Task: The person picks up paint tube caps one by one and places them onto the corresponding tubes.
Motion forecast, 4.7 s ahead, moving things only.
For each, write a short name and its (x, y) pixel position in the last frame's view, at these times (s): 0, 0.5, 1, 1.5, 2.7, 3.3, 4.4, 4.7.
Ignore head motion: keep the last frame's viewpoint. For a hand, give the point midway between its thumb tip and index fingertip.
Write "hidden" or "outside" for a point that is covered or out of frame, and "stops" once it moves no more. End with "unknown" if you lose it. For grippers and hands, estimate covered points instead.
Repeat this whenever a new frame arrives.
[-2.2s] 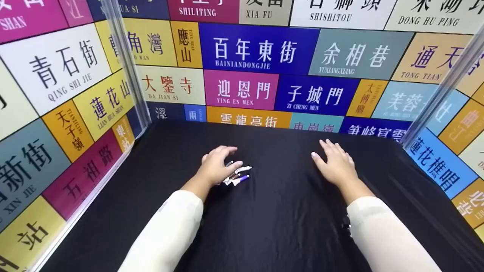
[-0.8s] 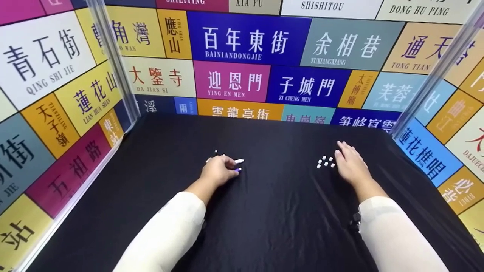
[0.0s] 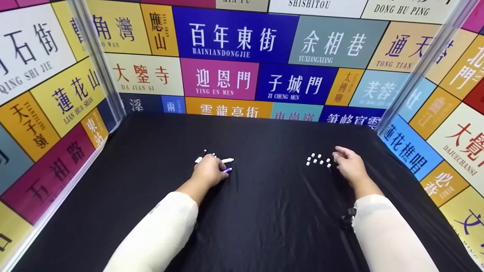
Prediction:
purple paint tube: (225, 172) (226, 172) (228, 165) (228, 160) (233, 157) (243, 159) (258, 164) (258, 166)
small white tube cap: (329, 165) (329, 165) (329, 166) (329, 166) (306, 149) (297, 150) (284, 158) (280, 161)
left hand: (231, 171) (234, 169) (235, 165) (236, 158) (242, 154) (251, 155) (266, 161) (267, 163)
right hand: (339, 148) (335, 156) (332, 162) (332, 163) (309, 145) (299, 146) (287, 155) (283, 159)

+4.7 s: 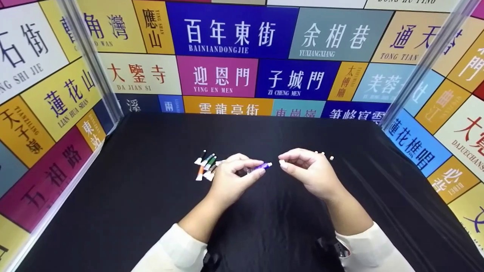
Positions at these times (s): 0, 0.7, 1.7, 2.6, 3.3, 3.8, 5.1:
small white tube cap: (282, 162) (276, 166) (275, 168) stops
right hand: (285, 159) (280, 163) (280, 167) stops

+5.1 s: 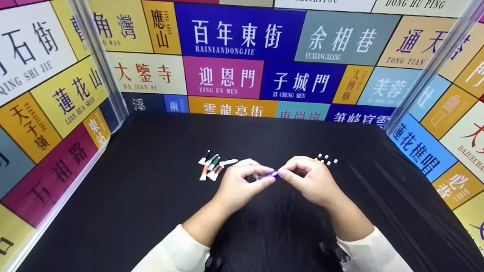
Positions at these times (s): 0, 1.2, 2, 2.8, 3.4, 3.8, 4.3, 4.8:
purple paint tube: (269, 175) (271, 189) (274, 211) (275, 220) stops
small white tube cap: (280, 172) (282, 188) (282, 211) (282, 221) stops
left hand: (278, 172) (276, 186) (278, 209) (279, 218) (277, 219) (277, 218) (272, 210) (256, 187)
right hand: (284, 171) (289, 166) (312, 145) (338, 142) (339, 151) (337, 157) stops

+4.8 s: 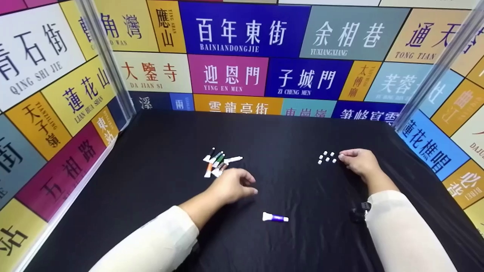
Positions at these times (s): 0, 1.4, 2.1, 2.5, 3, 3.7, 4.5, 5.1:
orange paint tube: (209, 170) (209, 167) (208, 168) (211, 164) (227, 157) (249, 156) (268, 159) (272, 166)
small white tube cap: (341, 156) (327, 149) (323, 151) (321, 150) (317, 152) (315, 159) (316, 168) (318, 174)
left hand: (260, 184) (216, 164) (215, 166) (218, 162) (236, 155) (258, 153) (277, 157) (283, 164)
right hand: (343, 153) (328, 145) (324, 146) (323, 147) (319, 148) (319, 157) (320, 168) (320, 174)

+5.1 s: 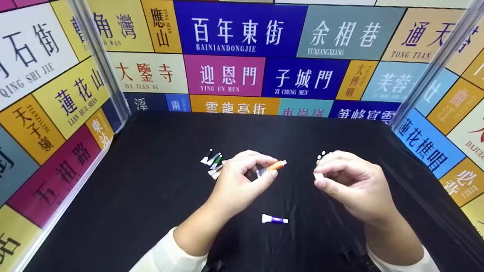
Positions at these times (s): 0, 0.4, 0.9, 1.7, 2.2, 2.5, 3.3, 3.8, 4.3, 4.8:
orange paint tube: (271, 168) (277, 175) (280, 179) (283, 182) stops
small white tube cap: (318, 176) (317, 178) (312, 175) (302, 179) stops
left hand: (282, 165) (287, 172) (291, 175) (294, 178) stops
right hand: (321, 175) (320, 176) (316, 175) (306, 179) stops

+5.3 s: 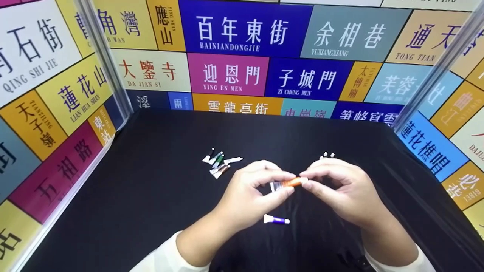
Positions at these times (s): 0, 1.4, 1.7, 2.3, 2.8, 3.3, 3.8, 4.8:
orange paint tube: (287, 184) (287, 182) (282, 186) (280, 200) (278, 206) stops
small white tube cap: (304, 180) (300, 178) (293, 183) (290, 200) (287, 208) stops
left hand: (299, 180) (289, 180) (285, 185) (282, 198) (279, 205) (277, 206) (277, 206) (266, 183)
right hand: (307, 178) (329, 146) (338, 137) (337, 143) (340, 149) (339, 153) (336, 159) (337, 152)

